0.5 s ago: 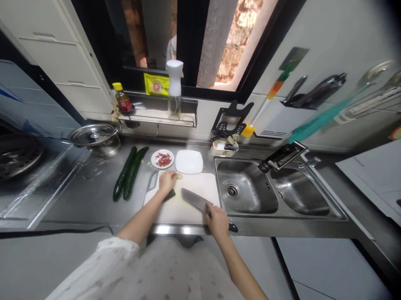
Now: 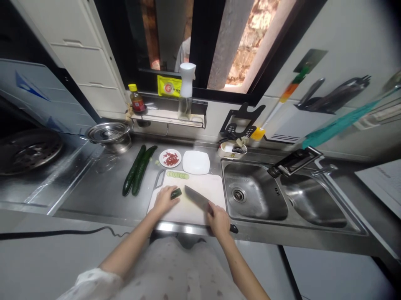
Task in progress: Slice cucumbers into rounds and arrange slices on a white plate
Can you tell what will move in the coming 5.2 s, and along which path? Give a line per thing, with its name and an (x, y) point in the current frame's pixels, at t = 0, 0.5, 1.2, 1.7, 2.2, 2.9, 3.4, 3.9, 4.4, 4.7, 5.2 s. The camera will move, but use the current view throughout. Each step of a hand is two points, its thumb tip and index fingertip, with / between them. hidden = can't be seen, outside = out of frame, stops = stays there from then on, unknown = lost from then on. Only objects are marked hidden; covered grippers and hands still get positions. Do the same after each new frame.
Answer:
kitchen knife with black handle: (204, 204) (202, 204) (203, 204) (204, 204) (208, 205) (209, 206) (201, 204) (194, 207) stops
short cucumber end piece: (176, 193) (173, 192) (153, 179) (152, 178) (150, 184) stops
left hand: (178, 198)/(177, 187) (171, 197)/(173, 188) (152, 184)/(151, 175) (159, 183)/(156, 174) (184, 179)/(185, 176) (185, 177)/(186, 177) (177, 190)/(178, 190) (174, 189)/(175, 186) stops
right hand: (211, 213)/(209, 202) (209, 212)/(207, 202) (209, 213)/(208, 203) (210, 212)/(210, 203) (214, 213)/(213, 206) (215, 214)/(214, 207) (207, 210)/(205, 210) (199, 213)/(200, 216) (199, 215)/(198, 217) stops

